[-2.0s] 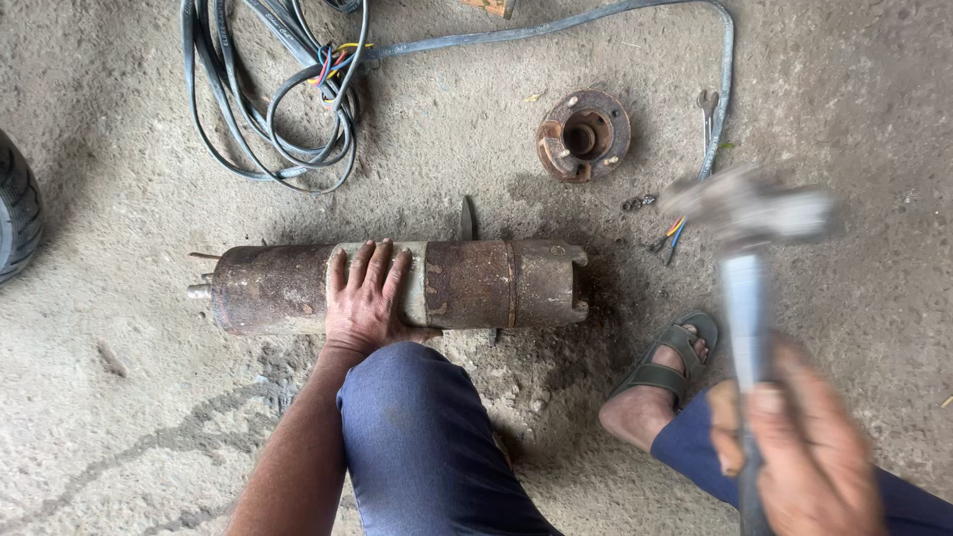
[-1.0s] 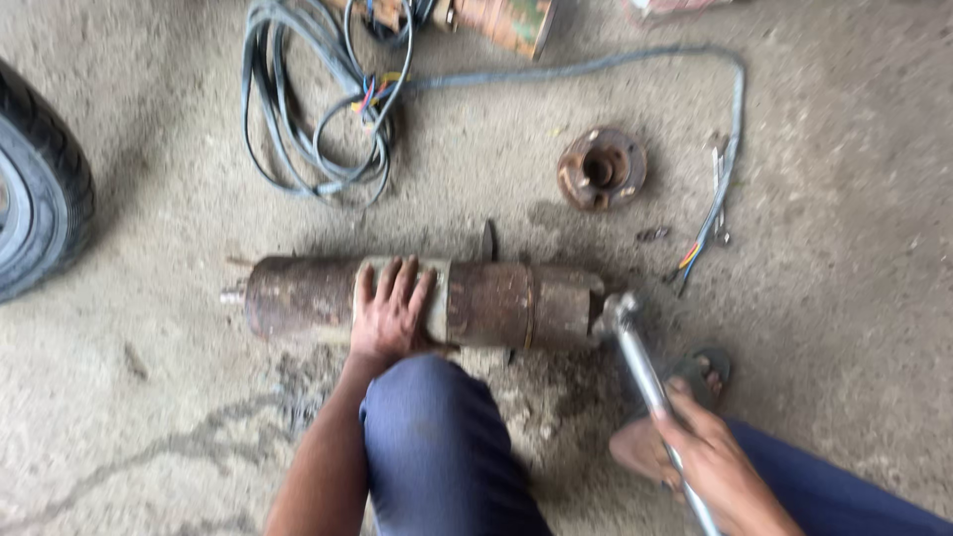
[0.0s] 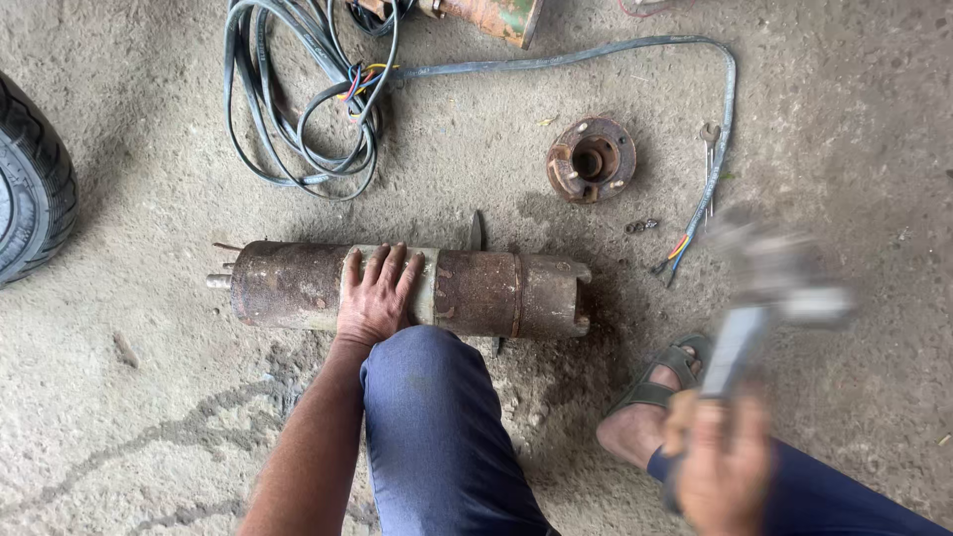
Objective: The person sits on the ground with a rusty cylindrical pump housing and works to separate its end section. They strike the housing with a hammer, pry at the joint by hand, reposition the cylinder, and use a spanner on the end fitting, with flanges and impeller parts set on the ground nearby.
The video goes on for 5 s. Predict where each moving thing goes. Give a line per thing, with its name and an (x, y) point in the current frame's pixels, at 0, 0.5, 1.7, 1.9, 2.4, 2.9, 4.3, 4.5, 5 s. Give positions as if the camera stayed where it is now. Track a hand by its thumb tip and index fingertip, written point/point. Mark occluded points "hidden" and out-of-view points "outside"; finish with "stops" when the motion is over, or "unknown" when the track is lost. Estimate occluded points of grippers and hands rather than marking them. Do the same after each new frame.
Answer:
ball-peen hammer with steel handle: (737, 345) (851, 345) (654, 266) stops
rusty notched pump end section: (554, 296) (554, 296) (554, 296) (551, 294) (554, 291) (554, 294) (551, 300) (547, 303) (561, 317)
left hand: (431, 326)/(416, 252) (430, 315)/(416, 249) (440, 343)/(413, 253) (442, 343)/(416, 249) (440, 344)/(414, 249) (441, 344)/(413, 249) (443, 344)/(417, 244) (419, 314)/(413, 241) (579, 354)/(549, 354)
right hand: (701, 409)/(700, 372) (779, 420)/(773, 382) (606, 263)/(618, 248) (567, 247)/(572, 259) (570, 280)/(579, 282) (554, 300)/(543, 269) (574, 317)/(546, 256) (574, 333)/(563, 244) (573, 334)/(545, 253)

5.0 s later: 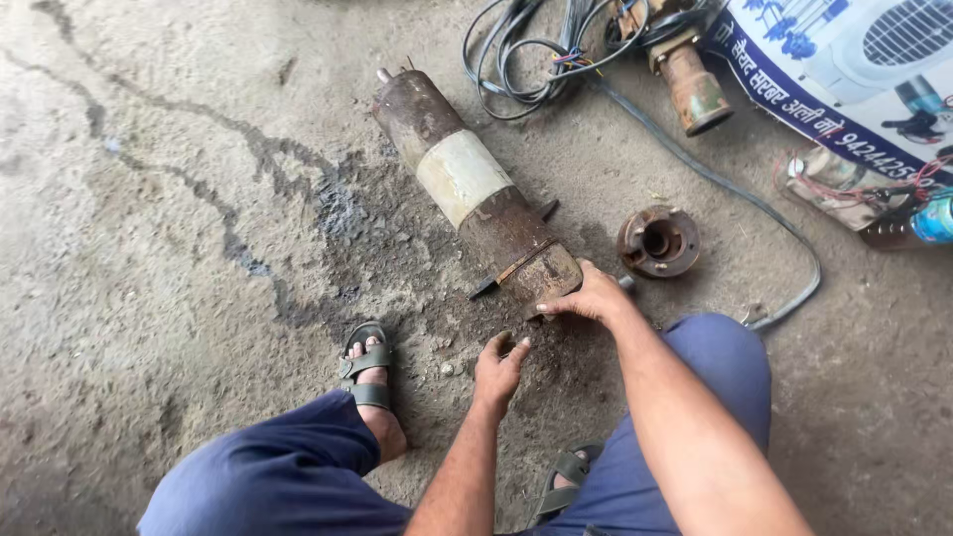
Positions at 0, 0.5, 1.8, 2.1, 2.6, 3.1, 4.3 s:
ball-peen hammer with steel handle: (628, 286) (628, 286) (628, 286) (628, 286) (628, 286) (628, 286) (605, 344)
left hand: (526, 337)/(505, 329) (554, 295)/(523, 302) (564, 291)/(548, 284) (557, 294)/(527, 289) (536, 222)/(532, 209) (529, 227)/(527, 212) (524, 230)/(520, 213)
right hand: (538, 312)/(572, 260) (544, 309)/(581, 254) (556, 232)/(573, 249) (547, 287)/(578, 245) (552, 301)/(577, 242) (556, 307)/(574, 257) (608, 394)/(612, 384)

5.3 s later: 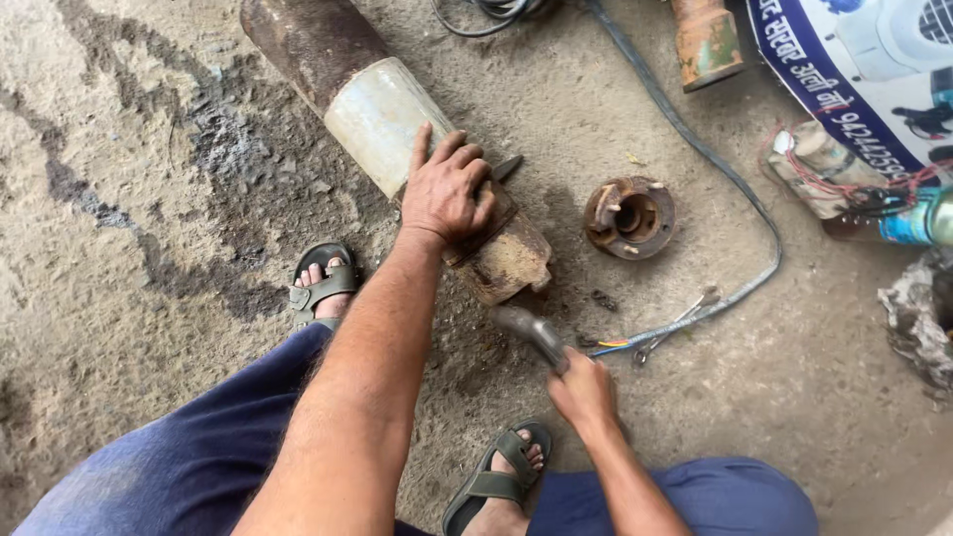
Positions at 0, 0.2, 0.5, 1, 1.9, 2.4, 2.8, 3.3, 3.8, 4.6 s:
ball-peen hammer with steel handle: (548, 342) (605, 343) (720, 309) (680, 301) (683, 308) (598, 366) (605, 402) (550, 357) (558, 325) (558, 325)
right hand: (566, 371)/(569, 360) (585, 365)/(592, 352) (642, 313)/(651, 309) (626, 319)/(635, 314) (640, 318)/(648, 322) (570, 357)/(576, 341) (572, 363)/(570, 349) (569, 364)/(567, 340) (544, 329)/(564, 302) (503, 323)/(541, 240)

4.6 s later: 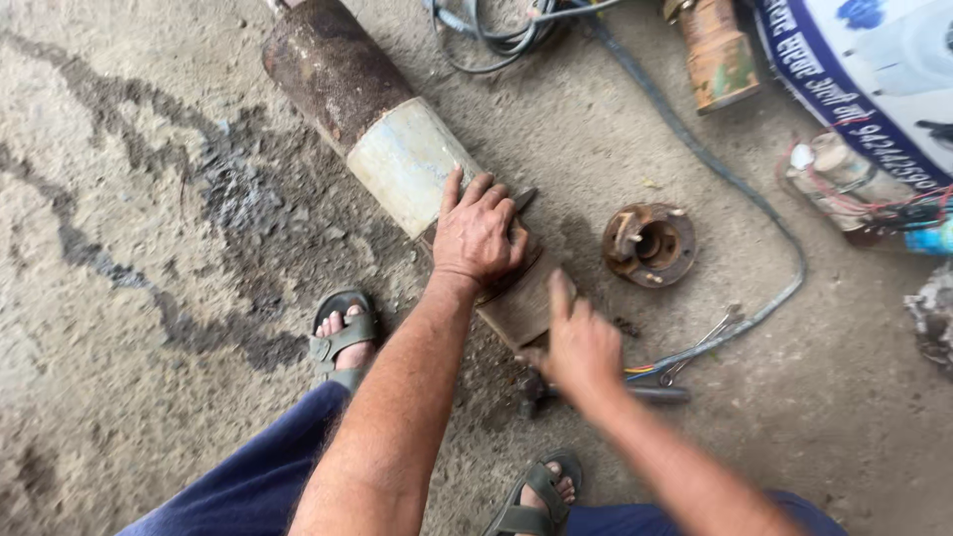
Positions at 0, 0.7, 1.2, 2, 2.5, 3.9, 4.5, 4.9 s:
right hand: (529, 361)/(563, 275) (538, 317)/(546, 263) (536, 299)/(555, 260) (533, 294)/(555, 267) (511, 374)/(554, 303) (514, 339)/(562, 296) (551, 257)/(543, 273) (551, 243)/(545, 264)

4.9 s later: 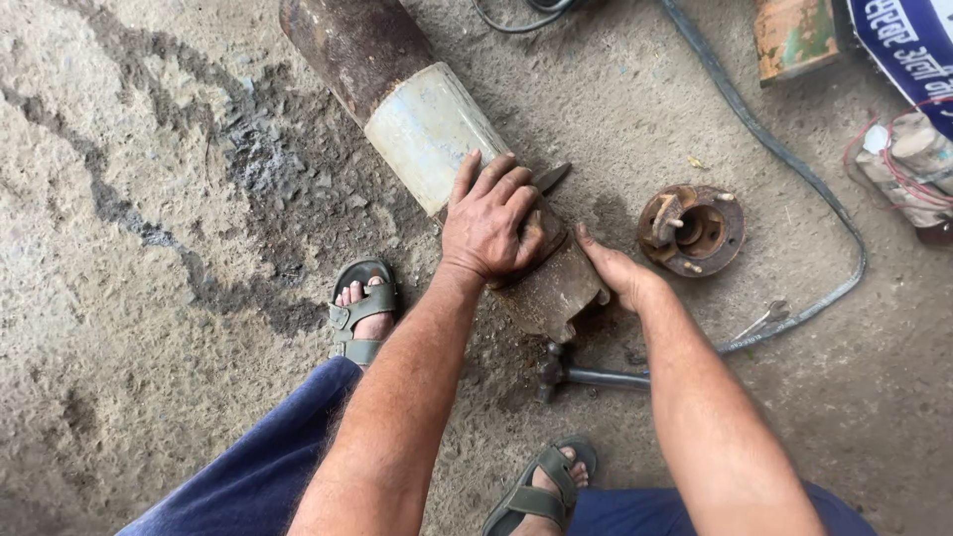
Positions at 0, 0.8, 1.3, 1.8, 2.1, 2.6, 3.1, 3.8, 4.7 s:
right hand: (581, 224)/(574, 245) (527, 340)/(579, 306) (581, 228)/(589, 247) (580, 298)/(610, 287) (576, 227)/(589, 247) (580, 222)/(593, 246) (504, 361)/(527, 356) (583, 224)/(590, 250) (581, 222)/(578, 247)

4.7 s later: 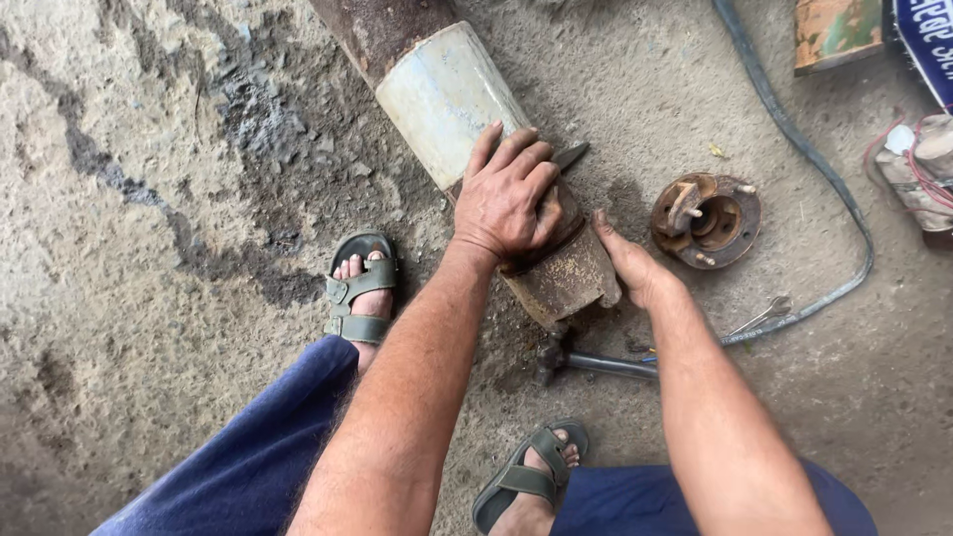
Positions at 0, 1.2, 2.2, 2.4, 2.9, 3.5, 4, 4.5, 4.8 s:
right hand: (596, 205)/(587, 231) (604, 220)/(608, 240) (596, 211)/(595, 234) (599, 219)/(608, 241) (528, 341)/(584, 293) (596, 239)/(616, 238) (594, 264)/(623, 250) (600, 221)/(603, 246) (599, 247)/(615, 243)

